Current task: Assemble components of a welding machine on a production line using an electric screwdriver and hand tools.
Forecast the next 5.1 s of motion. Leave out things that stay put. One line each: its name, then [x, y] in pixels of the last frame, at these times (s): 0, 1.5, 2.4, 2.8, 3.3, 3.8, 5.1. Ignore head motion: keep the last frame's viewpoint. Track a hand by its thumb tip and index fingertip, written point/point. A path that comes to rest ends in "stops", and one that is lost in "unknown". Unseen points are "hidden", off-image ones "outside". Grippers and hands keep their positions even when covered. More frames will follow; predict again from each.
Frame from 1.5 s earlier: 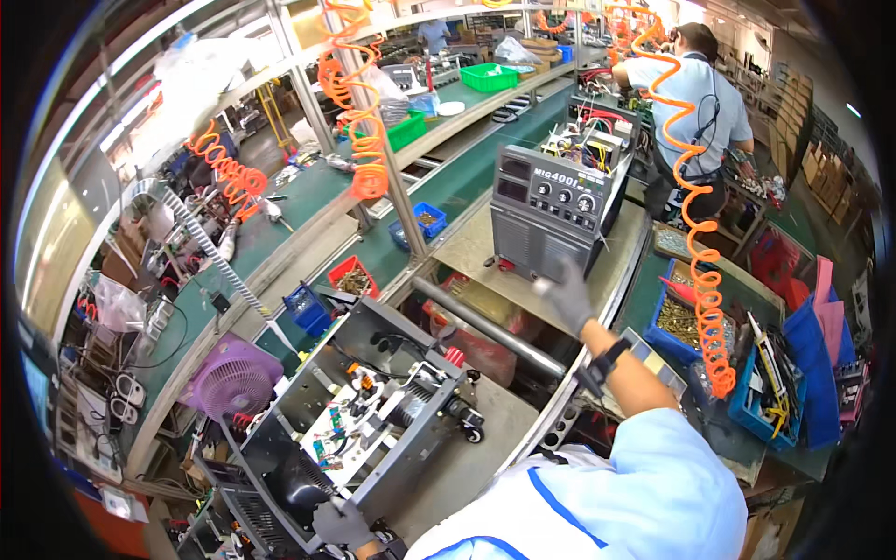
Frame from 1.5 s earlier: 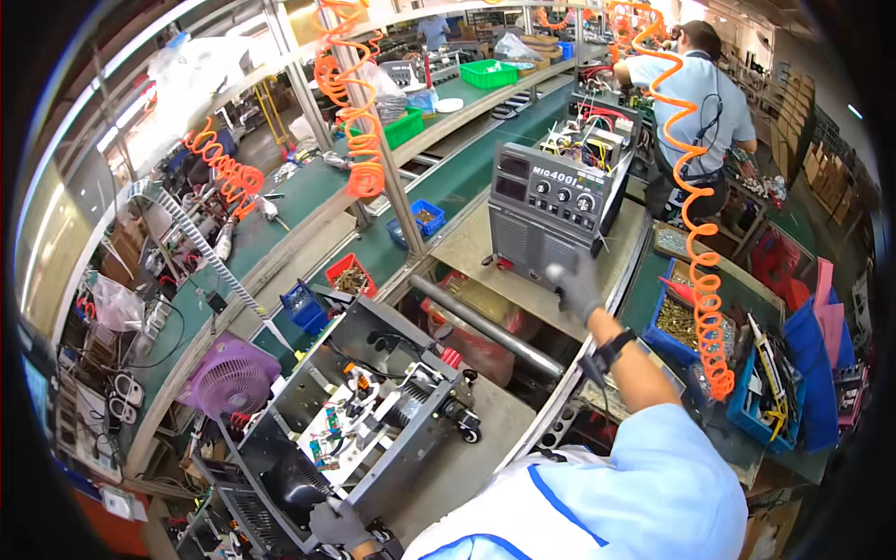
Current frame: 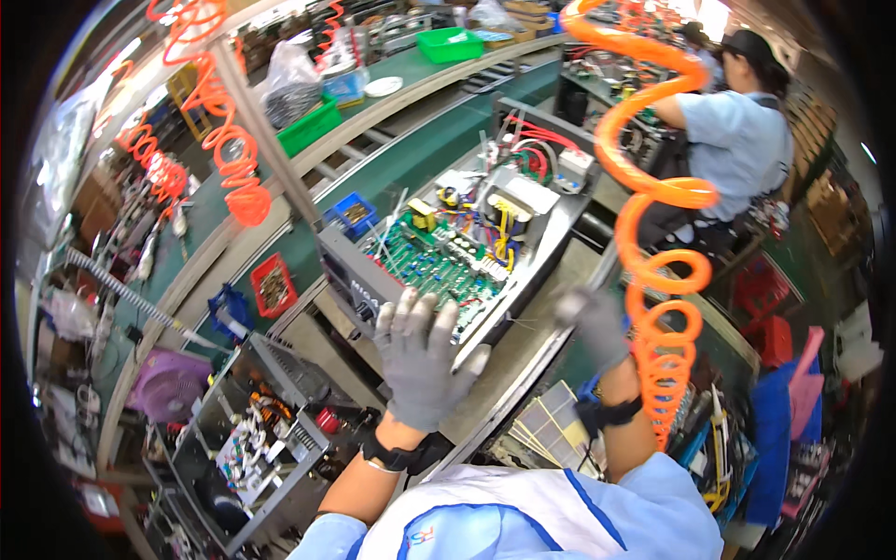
open gray welding machine with green circuit boards: [462, 245] [436, 259] [432, 263] [432, 251] stops
black-handled cutting pliers: hidden hidden [620, 476] [581, 473] [468, 407] [481, 348] [474, 351]
left hand: [476, 346]/[449, 308] [303, 266]/[296, 262] [299, 263]/[293, 242] [386, 418]/[381, 389] [460, 434]/[466, 443] [426, 341]/[438, 345] [436, 337]/[442, 333]
right hand: [569, 306]/[563, 292] [569, 260]/[586, 249] [627, 502]/[637, 498] [580, 496]/[583, 480] [473, 410]/[454, 400] [487, 361]/[490, 324] [469, 368]/[462, 350]

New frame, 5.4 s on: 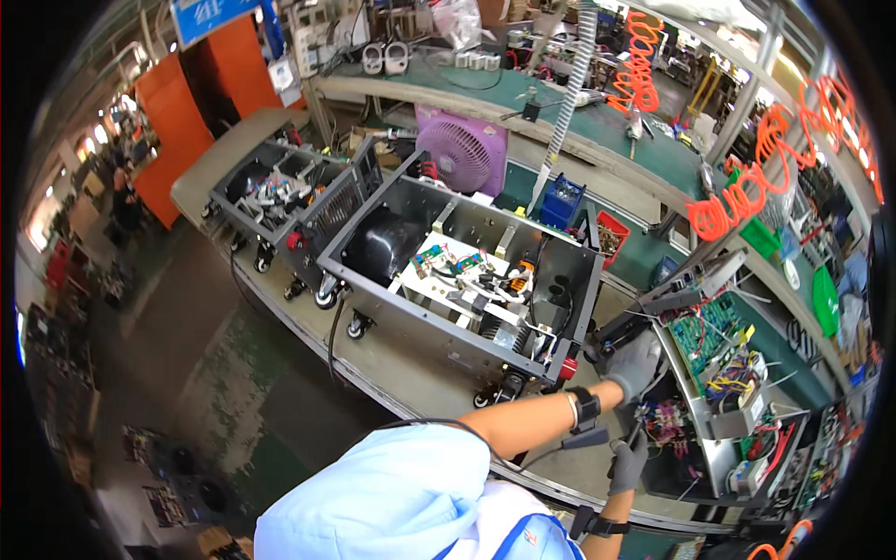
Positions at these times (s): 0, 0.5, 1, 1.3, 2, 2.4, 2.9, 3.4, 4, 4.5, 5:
black-handled cutting pliers: [636, 430] [647, 388] [644, 349] [651, 334] [647, 489] [651, 492] [656, 497] [686, 366] [665, 343] [711, 340] [701, 318]
bunch of white cable tie offcuts: hidden hidden [639, 323] [639, 325] [661, 474] [671, 476] [684, 479] [716, 293] [718, 314] [752, 288] [727, 286]
left hand: [653, 347]/[648, 345] [643, 311]/[630, 299] [642, 326]/[639, 331] [644, 325]/[640, 331] [665, 471]/[662, 479] [669, 482]/[668, 489] [686, 481]/[680, 491] [711, 304]/[719, 288] [716, 321]/[710, 311] [745, 281]/[745, 284] [709, 274]/[716, 276]
right hand: [617, 442]/[633, 427] [638, 397]/[680, 380] [660, 363]/[674, 345] [661, 356]/[670, 345] [642, 488]/[661, 503] [645, 494]/[664, 499] [651, 497]/[671, 495] [685, 394]/[720, 372] [665, 358]/[694, 350] [720, 357]/[741, 345] [713, 339]/[720, 335]

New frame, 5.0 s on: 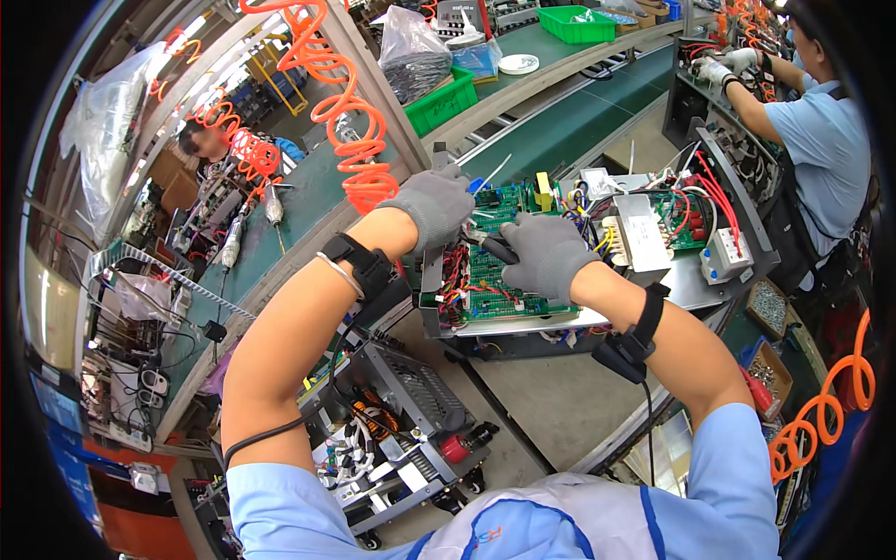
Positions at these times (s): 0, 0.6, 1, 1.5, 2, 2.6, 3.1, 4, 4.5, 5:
black-handled cutting pliers: [494, 246] [500, 208] [493, 208] [672, 205] [602, 212] [666, 190] [651, 188] [713, 186] [689, 181] [671, 182]
bunch of white cable tie offcuts: [472, 196] [498, 174] [474, 157] [583, 180] [572, 176] [643, 166] [629, 142] [675, 150] [665, 143] [641, 136]
left hand: [443, 220]/[452, 207] [492, 182]/[489, 169] [474, 162]/[468, 165] [586, 196]/[577, 180] [572, 182]/[550, 191] [636, 171]/[626, 168] [623, 151]/[613, 155] [686, 177]/[666, 147] [667, 155]/[651, 155] [643, 150]/[629, 151]
right hand: [519, 265]/[523, 244] [519, 219]/[523, 193] [519, 221]/[521, 213] [686, 231]/[676, 181] [635, 223]/[619, 192] [689, 203]/[685, 177] [674, 205]/[660, 173] [738, 201]/[731, 174] [715, 206]/[705, 182] [696, 190]/[689, 166]

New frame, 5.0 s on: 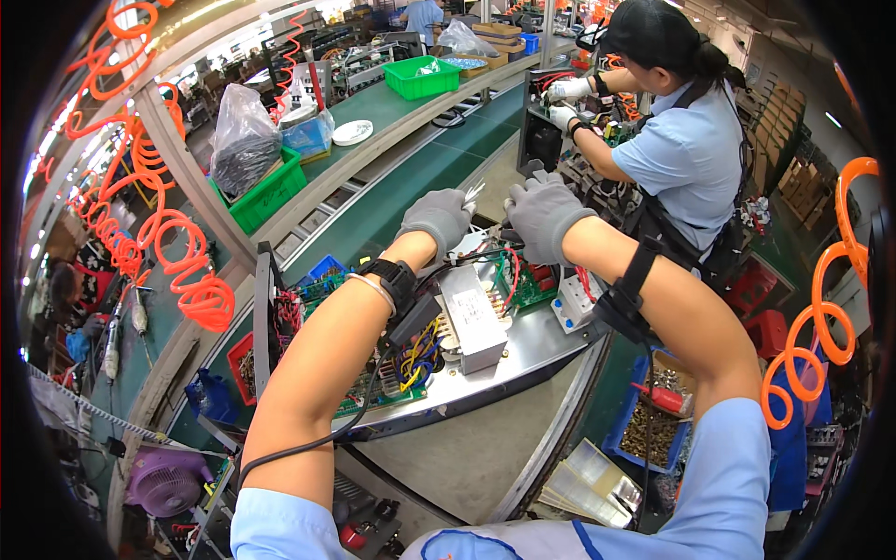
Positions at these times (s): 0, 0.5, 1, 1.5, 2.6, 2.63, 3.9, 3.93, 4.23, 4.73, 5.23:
black-handled cutting pliers: [510, 235] [540, 154] [398, 395] hidden hidden hidden [638, 524] [638, 524] [638, 524] hidden hidden
red squeeze bottle with nozzle: [664, 399] [664, 399] [664, 399] [664, 399] [664, 399] [664, 399] [660, 396] [658, 397] [668, 395] [610, 419] [560, 269]
bunch of white cable tie offcuts: [472, 195] [403, 181] outside outside hidden hidden hidden hidden hidden hidden hidden
left hand: [474, 210]/[461, 212] [405, 163]/[416, 182] [226, 549]/[236, 546] outside outside outside [247, 536]/[247, 526] [247, 518]/[245, 505] [271, 403]/[265, 379] [278, 376]/[281, 364] [281, 381]/[282, 377]
right hand: [537, 240]/[527, 215] [544, 193]/[551, 174] [399, 440]/[386, 387] outside/[304, 536] outside outside/[578, 559] [664, 410]/[672, 389] [665, 411]/[673, 390] [660, 411]/[669, 395] [622, 419]/[618, 400] [539, 278]/[569, 251]

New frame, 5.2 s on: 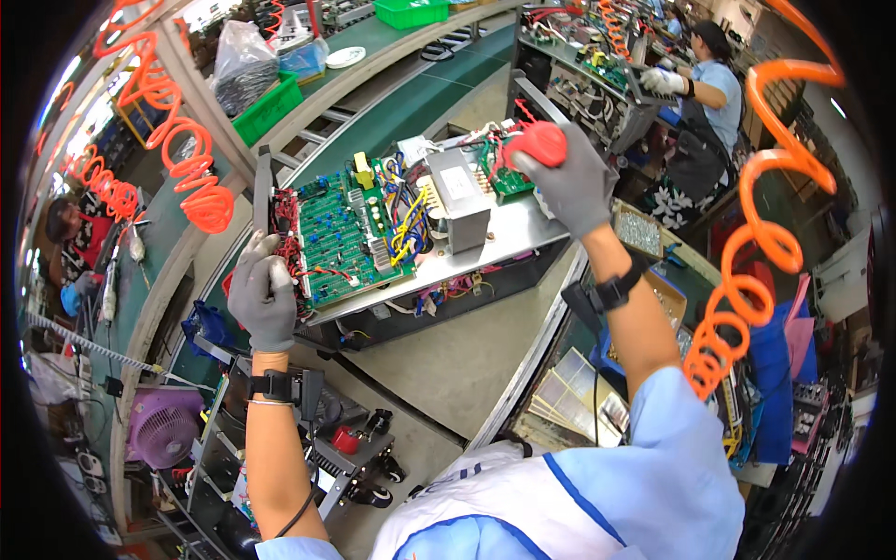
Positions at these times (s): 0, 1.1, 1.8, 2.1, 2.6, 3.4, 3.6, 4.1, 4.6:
red squeeze bottle with nozzle: [536, 146] [523, 138] [527, 121] [528, 141] [525, 146] [519, 298] [405, 361] [373, 355] [409, 343]
right hand: [518, 157]/[545, 136] [503, 149]/[529, 128] [512, 129]/[530, 107] [507, 153]/[530, 127] [513, 155]/[532, 134] [556, 297]/[557, 263] [440, 352]/[458, 318] [407, 346]/[403, 328] [411, 344]/[435, 313]

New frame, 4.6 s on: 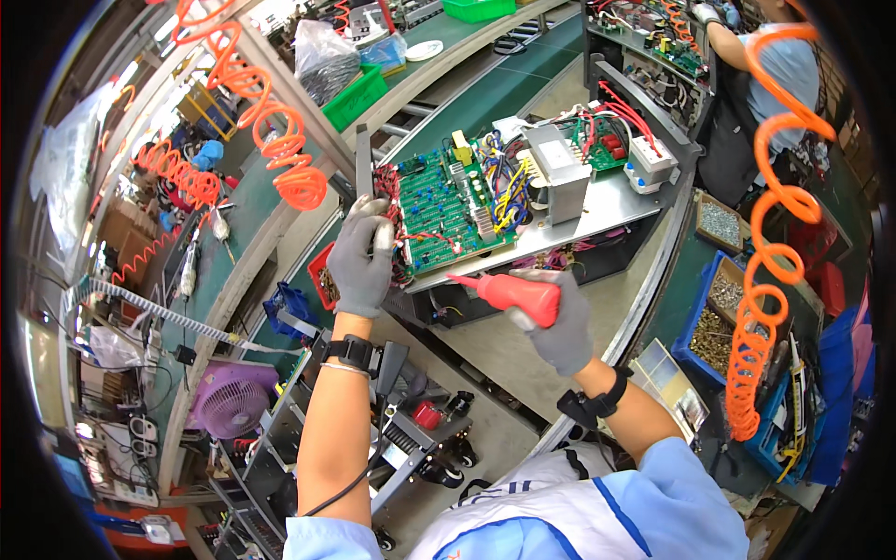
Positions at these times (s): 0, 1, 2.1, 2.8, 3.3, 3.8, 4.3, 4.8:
red squeeze bottle with nozzle: [518, 295] [575, 251] [558, 269] [564, 245] [544, 232] [575, 246] [562, 336] [479, 323]
left hand: [386, 226]/[386, 221] [476, 204]/[467, 187] [463, 212]/[471, 197] [463, 208]/[471, 194] [460, 212]/[466, 199] [465, 208]/[471, 199] [381, 226]/[387, 213] [376, 220]/[393, 209]
right hand: [512, 311]/[537, 279] [583, 248]/[587, 250] [554, 248]/[561, 244] [558, 246]/[581, 239] [529, 237]/[560, 226] [570, 246]/[592, 241] [582, 327]/[568, 328] [475, 326]/[492, 317]

